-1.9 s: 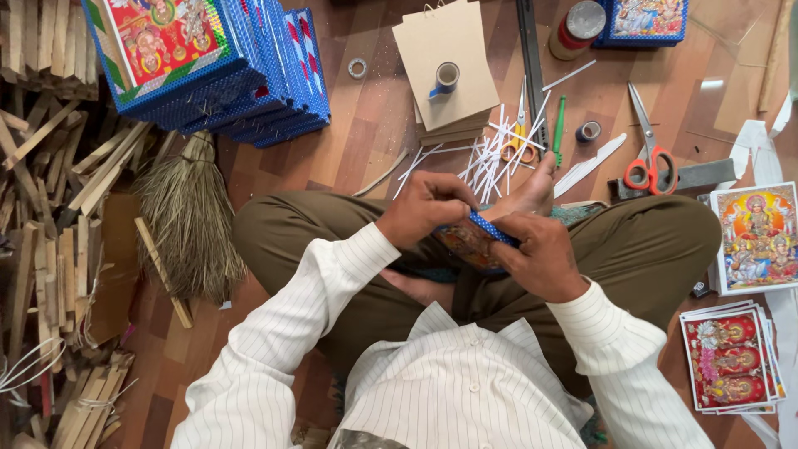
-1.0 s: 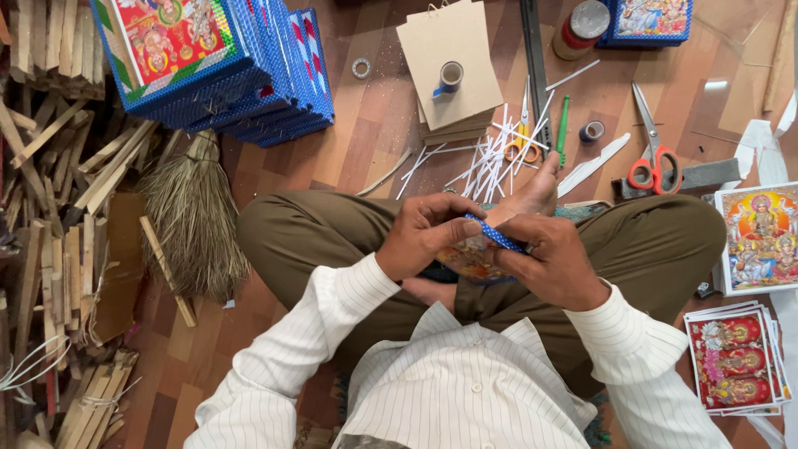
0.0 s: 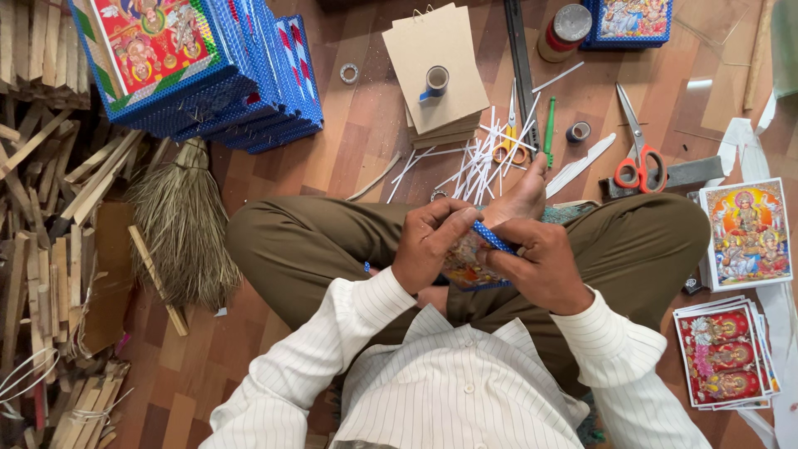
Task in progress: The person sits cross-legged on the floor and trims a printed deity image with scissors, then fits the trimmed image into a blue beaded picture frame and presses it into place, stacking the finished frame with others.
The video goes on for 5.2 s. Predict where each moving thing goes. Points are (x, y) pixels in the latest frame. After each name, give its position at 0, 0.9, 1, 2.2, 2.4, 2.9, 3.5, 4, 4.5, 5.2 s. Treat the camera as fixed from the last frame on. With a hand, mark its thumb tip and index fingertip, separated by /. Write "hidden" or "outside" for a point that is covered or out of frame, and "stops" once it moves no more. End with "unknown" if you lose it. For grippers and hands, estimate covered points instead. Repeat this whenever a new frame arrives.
small blue-bordered deity picture frame: (474, 257) (481, 219) (492, 212) (500, 181) (496, 183) (498, 186) (479, 204) (485, 225) (472, 210) (500, 197)
left hand: (468, 215)/(477, 220) (428, 222)/(431, 214) (437, 235)/(437, 223) (425, 212)/(453, 213) (449, 224)/(456, 218) (420, 202)/(444, 204) (427, 182)/(443, 193) (441, 196)/(453, 217) (424, 177)/(447, 186) (447, 159)/(468, 153)
right hand: (486, 256)/(487, 243) (532, 207)/(530, 186) (537, 203)/(530, 180) (480, 223)/(490, 204) (477, 221)/(487, 207) (473, 227)/(482, 210) (539, 186)/(546, 172) (551, 165)/(542, 163) (542, 223)/(524, 225) (571, 223)/(558, 213)

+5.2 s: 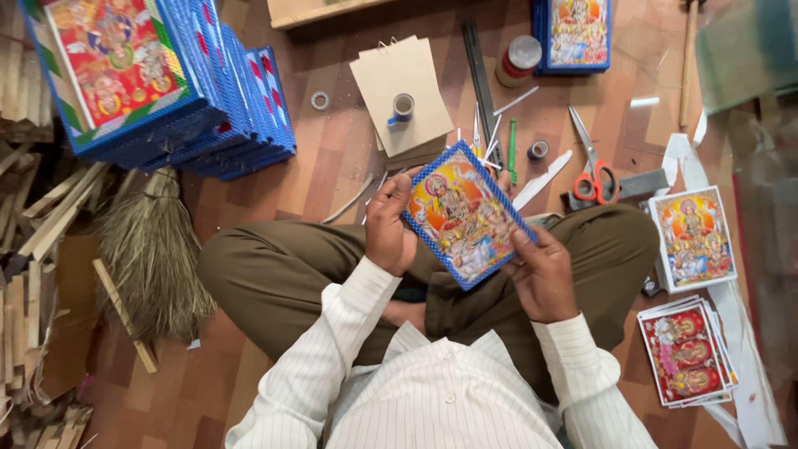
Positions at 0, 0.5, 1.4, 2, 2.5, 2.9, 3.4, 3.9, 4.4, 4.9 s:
small blue-bordered deity picture frame: (464, 215) (457, 203) outside (439, 62) stops
orange and yellow deity print: (694, 237) (694, 237) (694, 237) (694, 237) (694, 237) (694, 237) (694, 237) (573, 273) (632, 153) (302, 175)
left hand: (396, 180)/(418, 173) (404, 183)/(418, 183) (474, 190)/(467, 189) (458, 199)/(452, 197) (425, 242)/(412, 232) (379, 259)/(382, 255) (322, 301)/(318, 299) (332, 306)/(331, 297) (381, 278)/(394, 259) (229, 232)/(226, 221)
right hand: (522, 238)/(510, 229) (522, 213)/(506, 218) (642, 3)/(627, 8) (603, 20)/(604, 19) (400, 267)/(401, 249) (257, 325)/(247, 304) (515, 326)/(562, 315) (569, 335)/(572, 333) (497, 271)/(494, 265) (378, 212)/(383, 195)

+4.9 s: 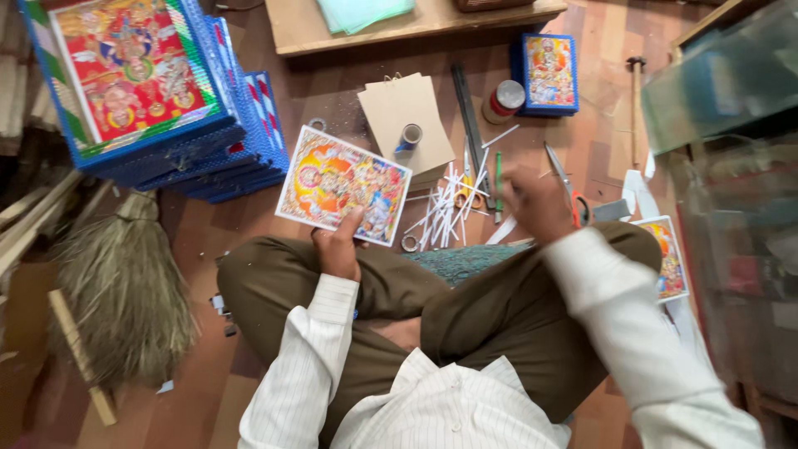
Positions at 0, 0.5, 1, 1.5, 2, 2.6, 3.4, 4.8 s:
orange and yellow deity print: (344, 186) (330, 198) (340, 193) (334, 170) (351, 159) (382, 151) (395, 157) (404, 156)
large orange-handled scissors: (565, 185) (570, 185) (583, 183) (594, 166) (470, 270) (472, 257) (477, 253) (478, 244)
left hand: (357, 210)/(351, 201) (367, 205)/(358, 191) (381, 209)/(375, 200) (379, 194)/(368, 175) (395, 185)/(387, 171) (418, 182)/(411, 170) (425, 192)/(433, 187) (432, 191)/(438, 183)
right hand: (497, 192)/(501, 178) (554, 211)/(566, 199) (573, 199)/(588, 183) (577, 174)/(576, 156) (469, 286)/(452, 261) (478, 294)/(456, 262) (476, 290)/(460, 255) (472, 282)/(463, 255)

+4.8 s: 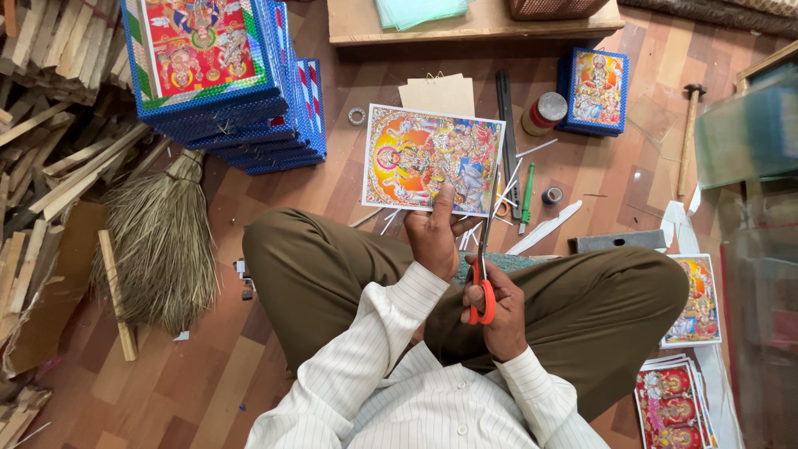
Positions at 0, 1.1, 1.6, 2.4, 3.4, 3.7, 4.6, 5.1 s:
orange and yellow deity print: (433, 161) (447, 169) (443, 170) (452, 174) (445, 181) (447, 207) (456, 172) (418, 127)
large orange-handled scissors: (483, 249) (492, 238) (491, 238) (493, 242) (505, 236) (562, 202) (554, 210) (481, 249)
left hand: (444, 191)/(451, 185) (455, 200)/(463, 193) (453, 198)/(465, 196) (458, 204)/(469, 200) (452, 212)/(458, 208) (441, 240)/(448, 219) (457, 237)/(458, 214) (430, 179)/(435, 174)
right hand: (471, 286)/(468, 259) (482, 271)/(477, 243) (479, 271)/(478, 241) (482, 268)/(481, 243) (492, 263)/(488, 242) (524, 231)/(535, 208) (506, 223)/(529, 203) (467, 283)/(465, 253)

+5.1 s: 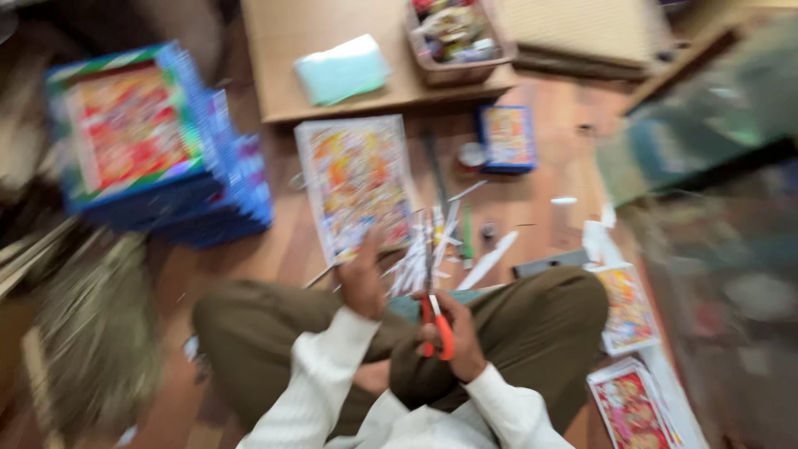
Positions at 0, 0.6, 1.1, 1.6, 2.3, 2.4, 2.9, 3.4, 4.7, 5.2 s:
orange and yellow deity print: (357, 187) (370, 185) (371, 188) (376, 192) (380, 193) (380, 194) (396, 202) (400, 211) (407, 227) (412, 227)
left hand: (374, 232)/(379, 227) (378, 227)/(383, 215) (379, 231)/(385, 221) (383, 234)/(386, 220) (386, 233)/(390, 221) (387, 232)/(392, 221) (399, 243)/(404, 230) (402, 251)/(407, 240) (406, 267)/(415, 263) (408, 267)/(418, 265)
right hand: (422, 325)/(417, 296) (423, 333)/(411, 303) (416, 329)/(411, 300) (415, 330)/(413, 300) (413, 333)/(415, 301) (412, 334)/(415, 300) (427, 320)/(421, 291) (428, 311)/(423, 287) stops

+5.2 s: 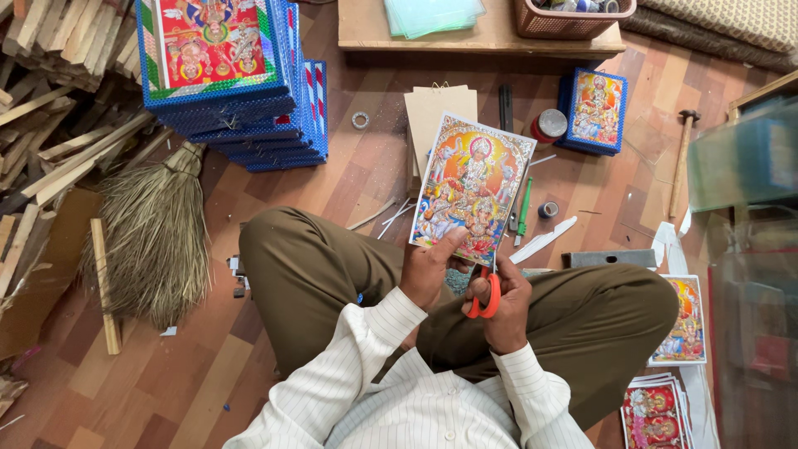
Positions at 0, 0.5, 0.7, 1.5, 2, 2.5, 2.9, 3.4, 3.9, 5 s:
orange and yellow deity print: (473, 190) (475, 197) (473, 196) (476, 197) (464, 228) (446, 186) (422, 154) (427, 176) (424, 165) (426, 170)
large orange-handled scissors: (494, 256) (494, 261) (493, 260) (501, 251) (567, 212) (545, 216) (479, 252) (472, 250) stops
left hand: (460, 230)/(470, 230) (459, 238)/(466, 233) (459, 237)/(465, 231) (460, 238)/(466, 235) (434, 254)/(440, 234) (465, 234)/(470, 225) (436, 188)/(444, 181) (438, 199)/(447, 203) (434, 199)/(445, 207) (437, 205)/(455, 211)
right hand: (477, 276)/(475, 255) (480, 274)/(480, 240) (478, 270)/(480, 237) (485, 265)/(485, 235) (525, 233)/(546, 210) (498, 218)/(525, 206) (470, 295)/(459, 262) (461, 286)/(455, 266) stops

